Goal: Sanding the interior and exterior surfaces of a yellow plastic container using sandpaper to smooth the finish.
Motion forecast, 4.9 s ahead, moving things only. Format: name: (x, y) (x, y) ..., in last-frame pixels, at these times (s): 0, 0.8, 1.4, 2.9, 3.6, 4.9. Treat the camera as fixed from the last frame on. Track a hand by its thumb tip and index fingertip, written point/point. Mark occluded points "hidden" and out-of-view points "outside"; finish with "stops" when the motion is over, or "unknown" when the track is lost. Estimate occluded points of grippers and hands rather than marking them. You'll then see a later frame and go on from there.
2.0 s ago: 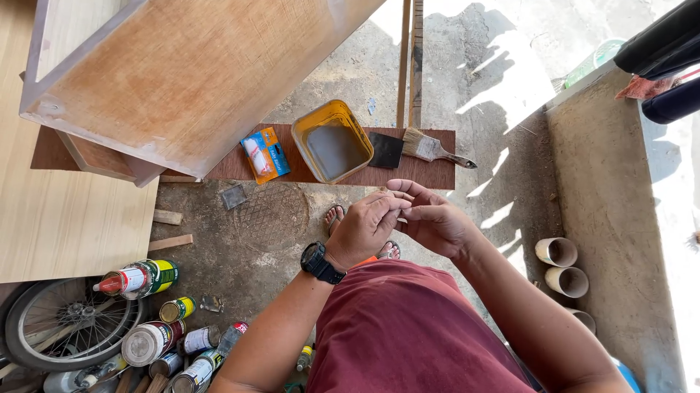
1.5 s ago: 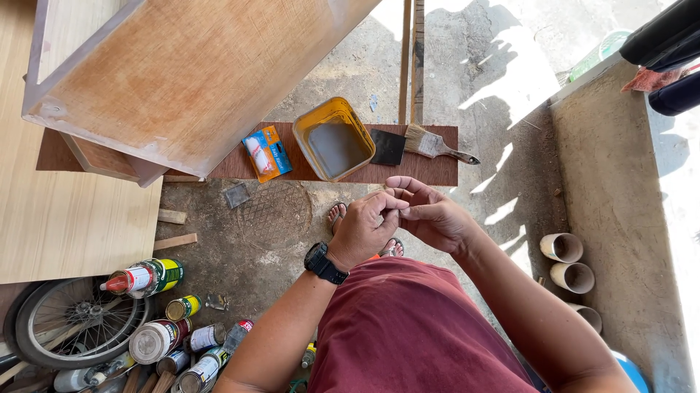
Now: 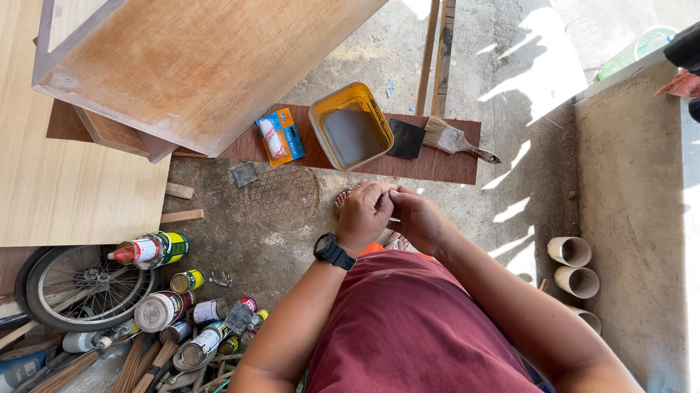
small piece of sandpaper: (393, 216) (387, 205) (394, 210) (394, 210) hidden (385, 161)
left hand: (389, 194)/(390, 195) (374, 186)/(383, 185) (389, 195)/(398, 191) (390, 191)/(400, 188) (383, 180)/(386, 179) (374, 162)/(379, 158)
right hand: (391, 199)/(382, 192) (383, 188)/(376, 183) (397, 198)/(384, 184) (398, 199)/(390, 190) (410, 159)/(406, 164) (385, 144)/(385, 148)

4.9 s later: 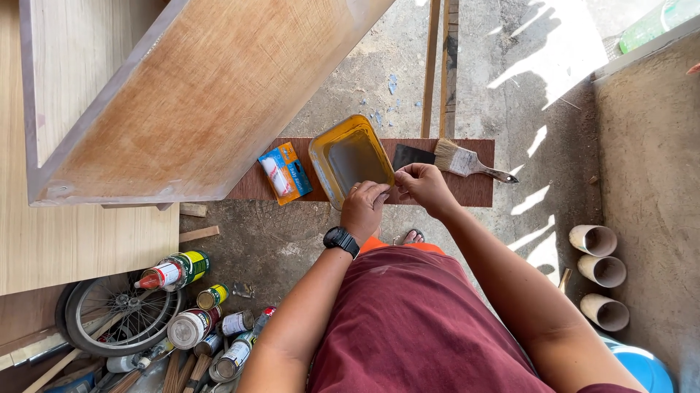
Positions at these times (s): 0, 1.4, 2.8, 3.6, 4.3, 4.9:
yellow plastic container: (350, 159) (359, 159) (299, 199) (256, 220) (298, 205) (304, 206)
small piece of sandpaper: (396, 191) (375, 196) hidden (288, 262) (307, 259) (317, 260)
left hand: (384, 194)/(389, 188) (334, 181)/(327, 176) (314, 230)/(266, 209) (259, 242)/(226, 227) (271, 227)/(260, 212) (277, 225)/(268, 213)
right hand: (395, 174)/(395, 176) (369, 198)/(369, 195) (328, 252)/(319, 236) (287, 271)/(289, 264) (307, 272)/(309, 254) (320, 276)/(325, 260)

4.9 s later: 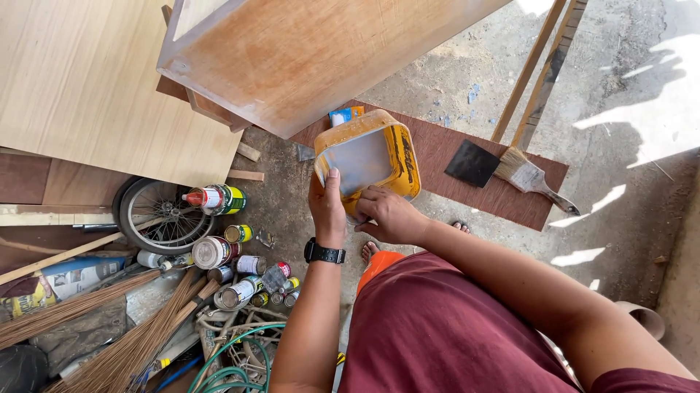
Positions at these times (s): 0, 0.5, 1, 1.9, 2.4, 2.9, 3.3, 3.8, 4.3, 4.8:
yellow plastic container: (366, 159) (352, 154) (348, 146) (348, 146) (340, 149) (347, 153) (343, 151) (349, 157) (344, 157) (339, 153)
small piece of sandpaper: (358, 216) (345, 209) (343, 209) (339, 207) (336, 213) (338, 212) (339, 210) (337, 210) hidden hidden
left hand: (336, 167)/(330, 157) (318, 164)/(317, 155) (321, 162)/(310, 149) (323, 167)/(305, 151) (315, 171)/(298, 157) (323, 168)/(305, 155) (323, 166)/(302, 155) (320, 167)/(305, 157) (308, 159)/(306, 156) (301, 152)/(305, 155)
right hand: (355, 231)/(364, 218) (341, 225)/(349, 211) (349, 217)/(353, 195) (335, 217)/(342, 210) (332, 220)/(340, 213) (336, 222)/(343, 215) (338, 218)/(344, 209) (334, 221)/(343, 210) (329, 222)/(338, 218) (325, 221)/(328, 213)

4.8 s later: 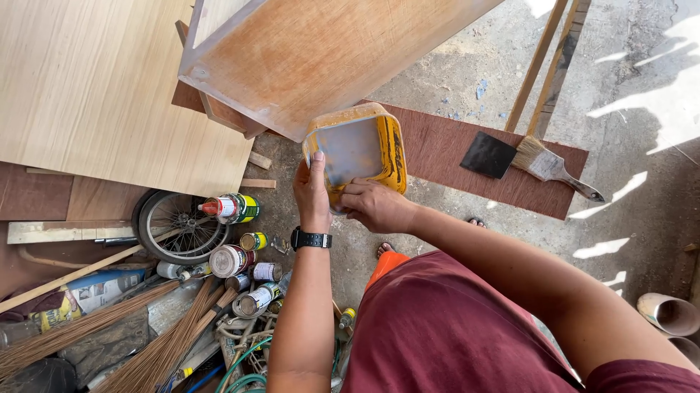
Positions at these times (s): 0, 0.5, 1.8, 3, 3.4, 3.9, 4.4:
yellow plastic container: (355, 151) (355, 147) (371, 151) (378, 150) (369, 140) (391, 139) (416, 141)
left hand: (318, 150)/(322, 154) (322, 148)/(325, 154) (346, 155)/(330, 149) (355, 154)/(334, 144) (354, 151)/(328, 136) (379, 153)/(351, 133) (413, 169)/(395, 143)
right hand: (344, 219)/(347, 211) (346, 213)/(354, 212) (364, 211)/(374, 206) (374, 202)/(380, 197) (401, 201)/(404, 196) (419, 202)/(413, 199) (509, 147)/(471, 149)

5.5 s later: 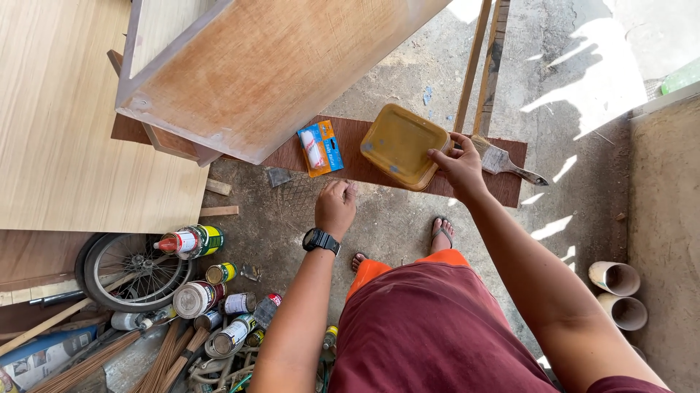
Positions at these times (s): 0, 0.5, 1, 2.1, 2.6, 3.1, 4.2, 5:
yellow plastic container: (404, 146) (360, 169) (358, 178) (349, 184) (320, 211) (319, 210) (337, 196) (326, 182)
wide paintbrush: (502, 162) (502, 162) (502, 162) (455, 131) (379, 163) (373, 151) (441, 104) (401, 165)
black square scraper: (445, 154) (445, 154) (436, 155) (451, 188) stops
left hand: (354, 185)/(349, 195) (342, 167)/(349, 171) (336, 186)/(371, 187) (338, 199)/(369, 191) (313, 231)/(346, 212) (314, 227)/(346, 208) (328, 211)/(365, 199) (315, 192)/(358, 180)
right hand: (427, 149)/(449, 135) (379, 196)/(400, 148) (435, 181)/(435, 141) (458, 146)/(468, 129) (385, 145)/(383, 142) (376, 150)/(378, 146) (439, 104)/(438, 98) (406, 154)/(402, 151)

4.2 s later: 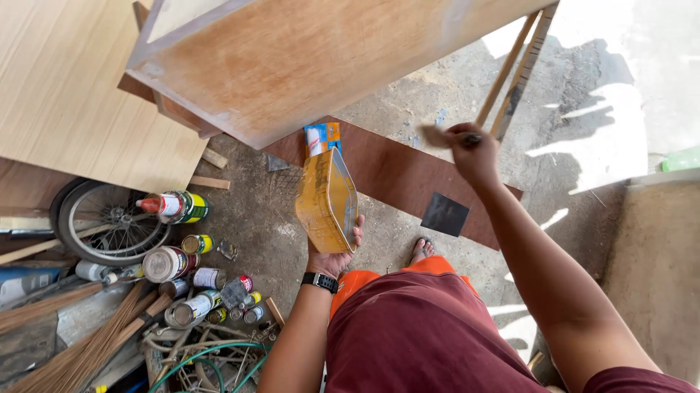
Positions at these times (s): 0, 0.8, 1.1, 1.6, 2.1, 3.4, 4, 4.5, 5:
yellow plastic container: (327, 201) (319, 187) (294, 207) (328, 192) (386, 166) (385, 188) (392, 188) (402, 186) (403, 182)
wide paintbrush: (447, 138) (396, 187) (395, 139) (433, 163) (499, 187) (481, 178) stops
left hand: (315, 214)/(353, 210) (306, 193)/(350, 192) (285, 220)/(326, 213) (319, 206)/(356, 203) (374, 177)/(411, 183) (375, 200)/(412, 199) (369, 192)/(375, 189) (406, 209)/(365, 182) (430, 225)/(436, 215)
right hand: (445, 136)/(446, 131) (403, 177)/(400, 173) (394, 137)/(394, 134) (445, 158)/(444, 154) (499, 187)/(503, 182) (477, 204)/(472, 192) (458, 192)/(451, 202) (447, 179)/(443, 189) (438, 181)/(440, 155)

